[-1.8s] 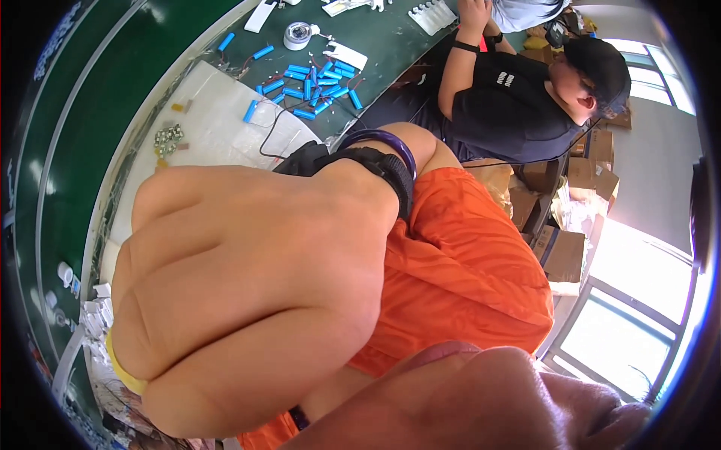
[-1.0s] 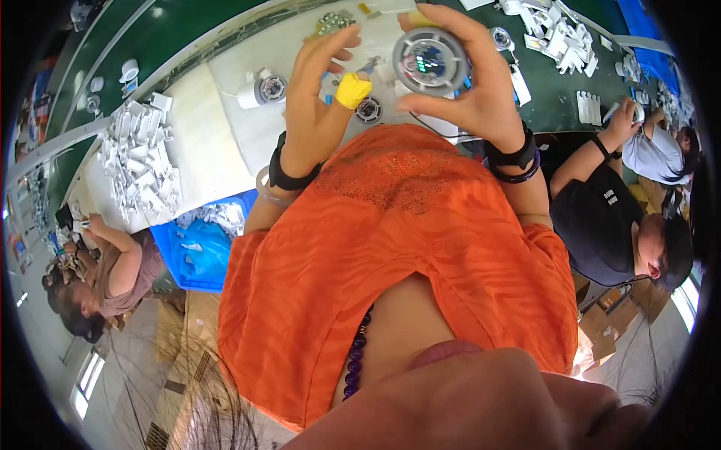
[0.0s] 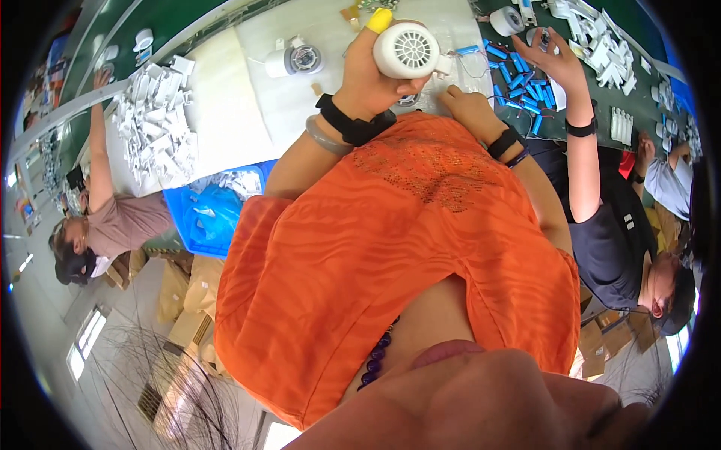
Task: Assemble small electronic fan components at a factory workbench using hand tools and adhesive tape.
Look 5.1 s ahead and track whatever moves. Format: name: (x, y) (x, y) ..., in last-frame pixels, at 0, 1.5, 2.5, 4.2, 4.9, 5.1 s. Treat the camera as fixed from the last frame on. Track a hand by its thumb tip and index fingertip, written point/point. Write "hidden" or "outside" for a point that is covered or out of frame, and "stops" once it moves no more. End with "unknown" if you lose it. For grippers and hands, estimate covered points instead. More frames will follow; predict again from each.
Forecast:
white fan head with lit display: (406, 52) (424, 103) (423, 118) (421, 123) stops
thin metal hand tool: hidden (465, 117) (463, 136) stops
left hand: (374, 14)/(420, 30) (411, 63)/(444, 90) (416, 77)/(435, 93) (412, 81)/(428, 93) (416, 83)/(435, 100) (418, 85)/(439, 108)
right hand: (452, 110)/(445, 99) (491, 136)/(485, 122) (494, 156)/(489, 143) (494, 154)/(491, 141) (488, 156)/(492, 150) (488, 156)/(491, 149)

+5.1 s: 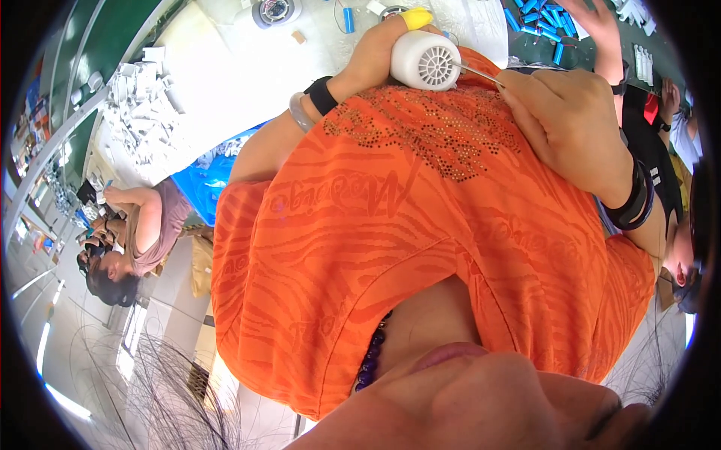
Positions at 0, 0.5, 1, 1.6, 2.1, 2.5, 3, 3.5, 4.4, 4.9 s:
white fan head with lit display: (426, 61) (430, 60) (424, 55) outside outside (645, 50) hidden (651, 58) hidden hidden
thin metal hand tool: (479, 73) (477, 74) (527, 77) (469, 10) hidden hidden hidden hidden (454, 30) (454, 30)
left hand: (414, 15)/(445, 40) (412, 12)/(441, 34) (406, 8)/(433, 25) outside outside outside outside outside (368, 18)/(364, 5) (349, 9)/outside
right hand: (513, 97)/(517, 89) (521, 112)/(510, 88) (570, 116)/(564, 102) (486, 26)/(485, 11) (493, 9)/outside (661, 66)/(641, 38) unknown

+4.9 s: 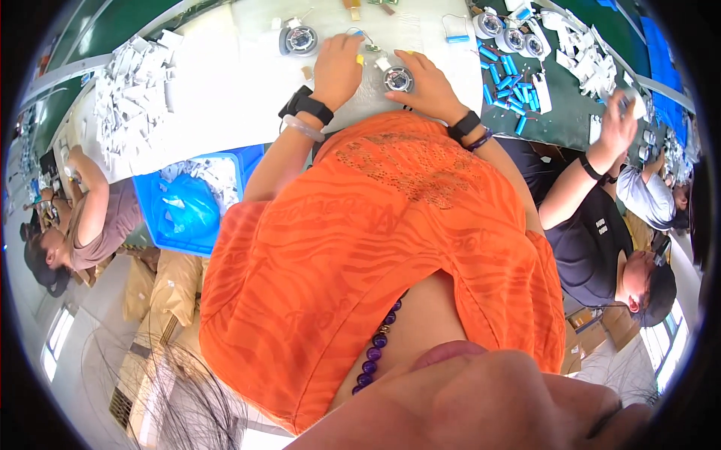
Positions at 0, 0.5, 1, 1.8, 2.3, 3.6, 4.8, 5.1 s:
fan head with wired circuit board: (398, 80) (408, 85) (417, 79) (425, 75) stops
white fan head with wired handle: hidden (523, 37) (523, 37) (537, 60) (493, 75) (464, 41) (464, 37) (464, 31)
left hand: (356, 60)/(362, 42) (371, 58)/(379, 52) (374, 64)/(380, 47) (394, 57)/(401, 37) (465, 72)/(471, 29) (442, 56)/(457, 43) (450, 58)/(457, 42) (440, 53)/(449, 44)
right hand: (391, 93)/(399, 54) (398, 102)/(402, 70) (430, 74)/(434, 52) (556, 44)/(549, 34) (500, 58)/(484, 52) (462, 65)/(466, 53) (460, 64)/(467, 54) (454, 60)/(459, 52)

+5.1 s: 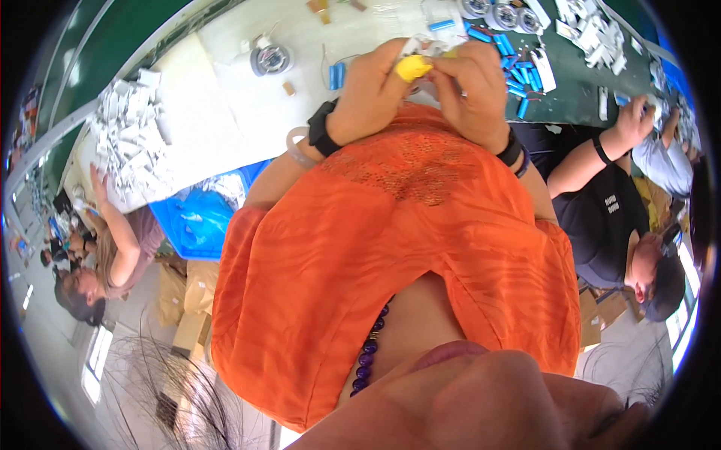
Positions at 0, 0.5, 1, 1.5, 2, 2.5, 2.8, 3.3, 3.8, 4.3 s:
white fan head with wired handle: (424, 63) outside outside outside stops
white fan head with wired handle: (475, 7) (475, 2) outside (478, 0) (502, 60) (490, 76) (454, 73) (450, 77) (435, 59) (442, 63)
left hand: (415, 63)/(426, 47) outside outside outside (440, 57)/(449, 20) (438, 49)/(454, 27) (416, 21)/(432, 3) (427, 54)/(436, 35) (422, 44)/(441, 32) (424, 66)/(455, 38)
right hand: (432, 68)/(435, 61) (459, 9)/outside outside outside (511, 23)/(505, 3) (499, 45)/(490, 23) (471, 78)/(450, 57) (450, 77)/(452, 74) (457, 60)/(457, 51) (452, 66)/(458, 56)

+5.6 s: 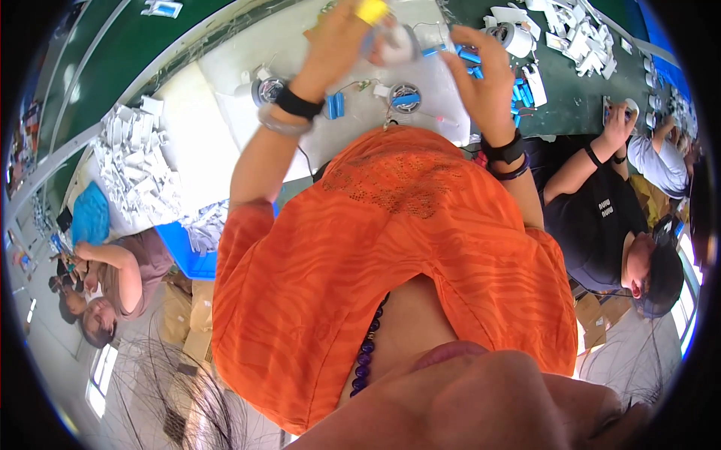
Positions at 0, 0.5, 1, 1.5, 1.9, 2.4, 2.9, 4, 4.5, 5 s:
white fan head with wired handle: (390, 40) outside (135, 23) stops
white fan head with wired handle: (513, 37) (501, 40) (492, 76) (448, 122) (436, 113) (428, 76) (432, 80) (436, 80) (423, 78) (432, 74)
left hand: (367, 12)/(380, 13) outside (414, 49)/(418, 0) (409, 109)/(427, 70) (407, 79)/(424, 58) (418, 70)/(433, 57) (420, 90)/(437, 62) (431, 92)/(437, 68) (417, 84)/(424, 68) (424, 81)/(434, 56)
right hand: (449, 54)/(458, 36) (499, 42)/(519, 28) (536, 66)/(493, 43) (451, 131)/(436, 118) (435, 113)/(427, 112) (446, 83)/(451, 66) (444, 92)/(448, 84) (446, 90)/(448, 81) (432, 87)/(434, 80) (438, 87)/(439, 77)

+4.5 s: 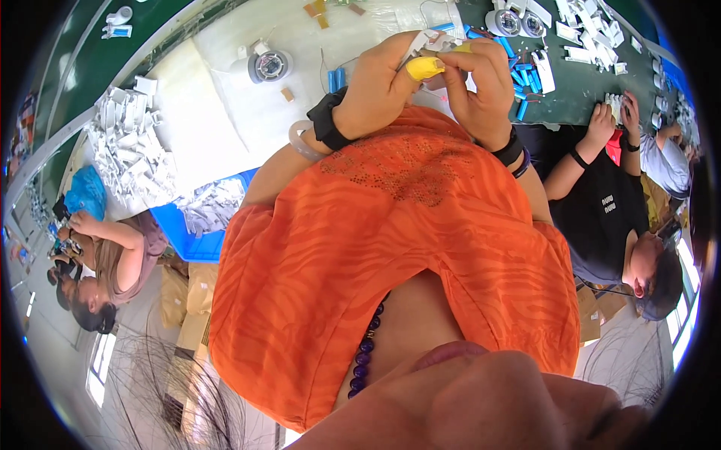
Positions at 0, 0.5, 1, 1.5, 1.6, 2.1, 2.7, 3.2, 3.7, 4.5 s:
white fan head with wired handle: (434, 54) (441, 49) (440, 57) (399, 14) outside outside stops
white fan head with wired handle: hidden hidden hidden hidden hidden hidden outside (482, 65) (457, 92) (497, 88)
left hand: (428, 59)/(436, 44) (436, 57)/(447, 33) (434, 62)/(445, 42) outside outside outside (384, 9)/outside (445, 46)/(445, 13) (434, 75)/(428, 26) (407, 33)/(421, 31)
right hand: (443, 63)/(446, 56) (450, 64)/(452, 53) (447, 68)/(448, 59) (456, 32)/(464, 13) (491, 21)/(499, 7) outside (537, 4)/outside (515, 63)/(513, 69) (450, 108)/(442, 103) (536, 71)/(528, 64)

